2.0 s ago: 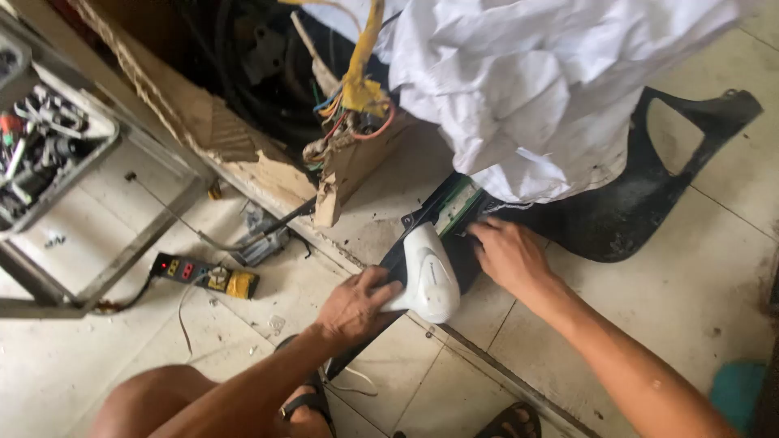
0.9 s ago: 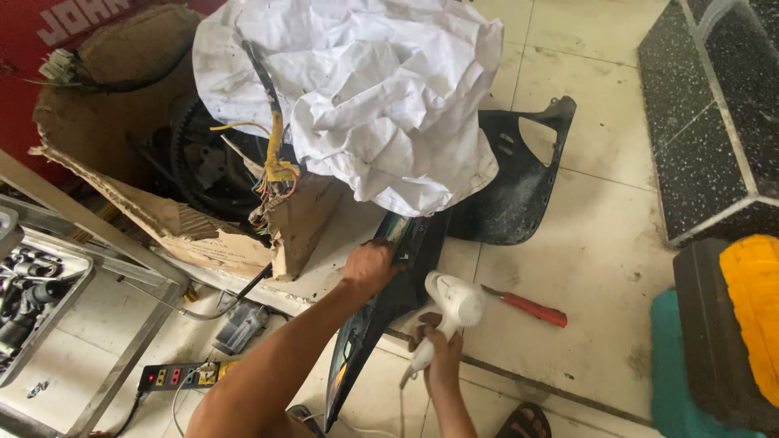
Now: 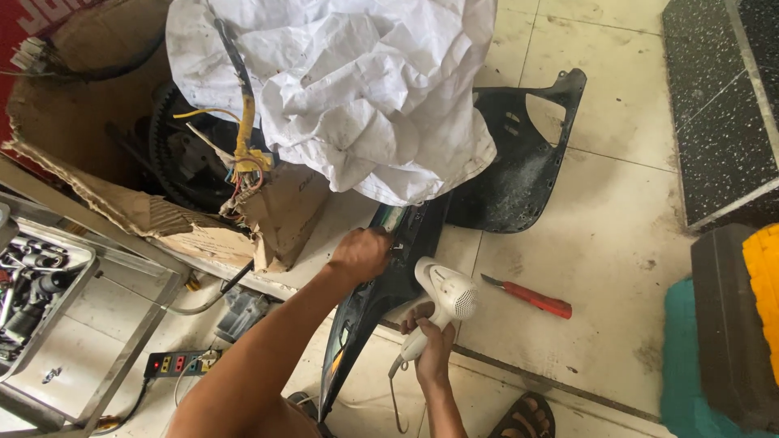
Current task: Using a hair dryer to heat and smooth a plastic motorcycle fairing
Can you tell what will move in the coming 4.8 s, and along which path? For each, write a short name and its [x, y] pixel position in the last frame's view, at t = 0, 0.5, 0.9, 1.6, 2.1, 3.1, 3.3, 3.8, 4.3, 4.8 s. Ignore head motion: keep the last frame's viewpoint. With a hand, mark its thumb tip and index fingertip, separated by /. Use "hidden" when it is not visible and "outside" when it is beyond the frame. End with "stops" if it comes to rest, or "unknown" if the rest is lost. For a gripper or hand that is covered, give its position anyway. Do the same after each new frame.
white hair dryer: [444, 297] [435, 291] [431, 281] [432, 282] [436, 282] [438, 283] [436, 283] [446, 286] stops
left hand: [384, 254]/[383, 245] [379, 249]/[379, 247] [377, 251]/[382, 243] [379, 248]/[384, 239] [380, 249]/[387, 241] [385, 252]/[395, 242] [376, 241]/[389, 229] [397, 246]/[403, 240] [399, 249]/[407, 241] [402, 247]/[411, 240]
right hand: [421, 326]/[417, 314] [409, 314]/[407, 311] [414, 307]/[419, 303] [420, 304]/[415, 310] [425, 304]/[418, 303] [428, 305]/[421, 300] [427, 304]/[426, 290] [437, 306]/[432, 298] [441, 308]/[434, 305] [439, 309]/[433, 305]

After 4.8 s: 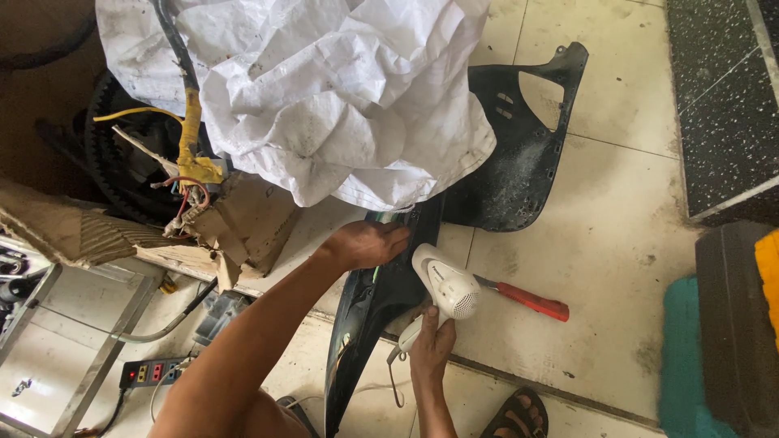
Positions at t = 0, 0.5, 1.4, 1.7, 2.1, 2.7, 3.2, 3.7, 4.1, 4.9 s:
white hair dryer: [444, 286] [445, 285] [444, 284] [444, 286] [445, 286] [445, 286] [501, 282] [513, 252] stops
black motorcycle fairing with green stripe: [422, 219] [424, 218] [425, 218] [426, 218] [427, 218] [426, 217] [447, 222] [452, 225] [453, 217] [456, 212]
left hand: [391, 243]/[401, 235] [392, 245]/[401, 230] [384, 245]/[400, 246] [380, 241]/[395, 242] [387, 241]/[402, 239] [388, 242]/[405, 234] [411, 260]/[427, 256] [442, 266]/[441, 265] [443, 255]/[444, 261] [449, 246]/[460, 249]
right hand: [433, 310]/[427, 304] [437, 310]/[430, 304] [434, 311]/[436, 297] [434, 311]/[434, 298] [435, 312]/[430, 304] [435, 311]/[432, 298] [481, 300]/[495, 303] [459, 292]/[466, 286] [447, 276]/[459, 277] [455, 274]/[469, 264]

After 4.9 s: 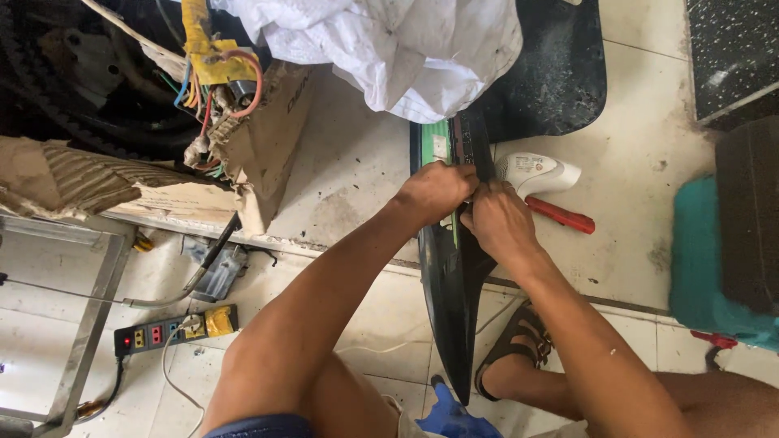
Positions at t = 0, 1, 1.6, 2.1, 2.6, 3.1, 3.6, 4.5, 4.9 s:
white hair dryer: [536, 176] [536, 176] [533, 182] [556, 195] [535, 241] [522, 240] [517, 239] [504, 246] [514, 244]
left hand: [456, 185]/[468, 187] [463, 204]/[458, 216] [463, 201]/[457, 207] [461, 199]/[454, 202] [454, 201]/[469, 201] [469, 205]/[471, 202] [457, 206]/[461, 203] [440, 207]/[463, 208] [452, 208]/[474, 205]
right hand: [468, 214]/[482, 202] [538, 242]/[538, 235] [502, 219]/[515, 212] [521, 224]/[525, 224] [497, 277]/[495, 276] [481, 277]/[480, 277] [475, 277]/[476, 279] [463, 288]/[464, 287] [468, 284]/[471, 285]

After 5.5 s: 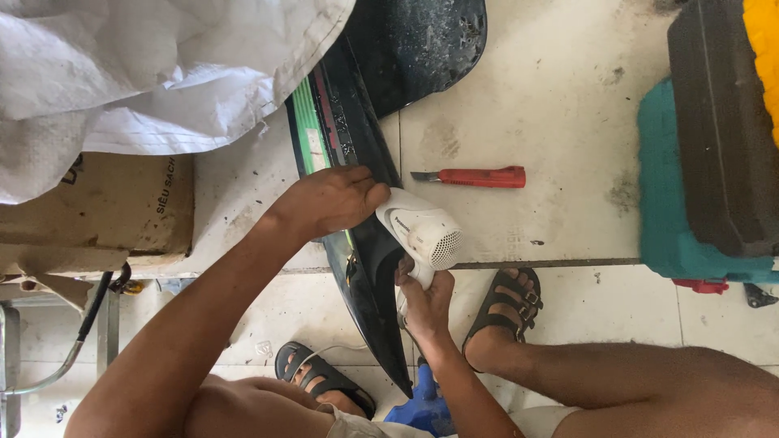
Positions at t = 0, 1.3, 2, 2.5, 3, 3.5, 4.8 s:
left hand: [372, 197]/[375, 188] [346, 197]/[349, 207] [358, 197]/[359, 200] [361, 195]/[360, 197] [358, 191]/[362, 194] [352, 197]/[361, 199] [363, 191]/[357, 199]

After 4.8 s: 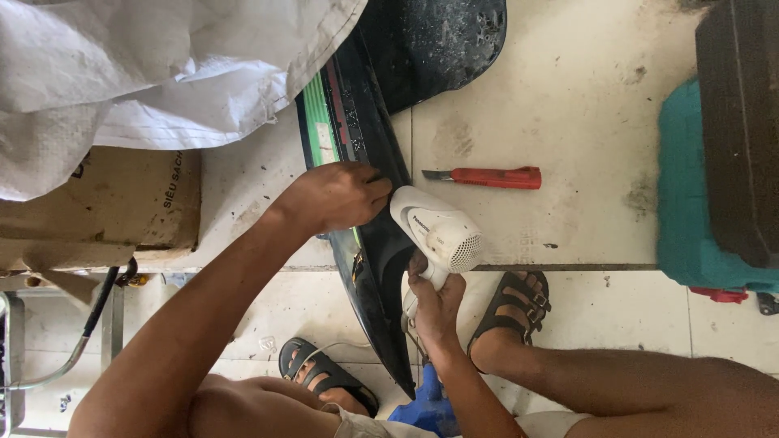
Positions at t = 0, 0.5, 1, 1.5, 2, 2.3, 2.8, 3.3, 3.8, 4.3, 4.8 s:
white hair dryer: [435, 232] [440, 232] [439, 230] [437, 232] [437, 233] [438, 231] [442, 235] [465, 250] [477, 241] [433, 254] [442, 252]
black motorcycle fairing with green stripe: [366, 124] [367, 125] [369, 125] [369, 125] [371, 125] [368, 122] [369, 129] [366, 149] [371, 150] [362, 138] [365, 137]
left hand: [374, 190]/[368, 199] [370, 194]/[373, 196] [373, 196]/[367, 202] [384, 192]/[371, 200] [381, 188]/[374, 197] [370, 183]/[380, 189] [363, 177]/[362, 170] [340, 215]/[311, 197] [351, 228]/[369, 205] [365, 215]/[365, 215] [366, 213]/[362, 214]
right hand: [413, 279]/[417, 278] [413, 275]/[416, 271] [414, 276]/[419, 273] [409, 274]/[417, 273] [411, 276]/[417, 274] [413, 276]/[418, 273] [415, 277]/[420, 270] [434, 288]/[441, 273] [454, 290]/[450, 271] [418, 297]/[417, 269] [424, 296]/[420, 283]

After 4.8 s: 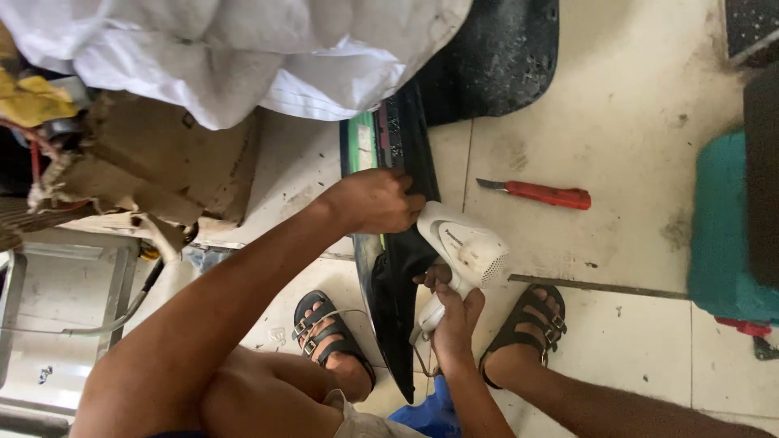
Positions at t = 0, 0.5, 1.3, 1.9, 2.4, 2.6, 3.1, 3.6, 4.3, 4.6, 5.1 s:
white hair dryer: [463, 249] [462, 250] [457, 252] [464, 248] [462, 248] [461, 248] [461, 249] [479, 248] [471, 245] [469, 247] [480, 245]
left hand: [393, 205]/[390, 205] [404, 200]/[395, 208] [397, 205]/[397, 204] [393, 206]/[388, 203] [401, 203]/[399, 200] [402, 203]/[399, 200] [401, 202]/[401, 200] [402, 181]/[391, 175] [401, 199]/[397, 210] [407, 208]/[398, 216] [402, 194]/[400, 197]
right hand: [440, 289]/[438, 277] [432, 277]/[441, 280] [436, 292]/[438, 267] [437, 289]/[440, 267] [434, 292]/[438, 266] [433, 293]/[439, 268] [433, 292]/[442, 258] [449, 286]/[456, 265] [440, 278]/[446, 270] [440, 284]/[446, 276] [450, 291]/[455, 265]

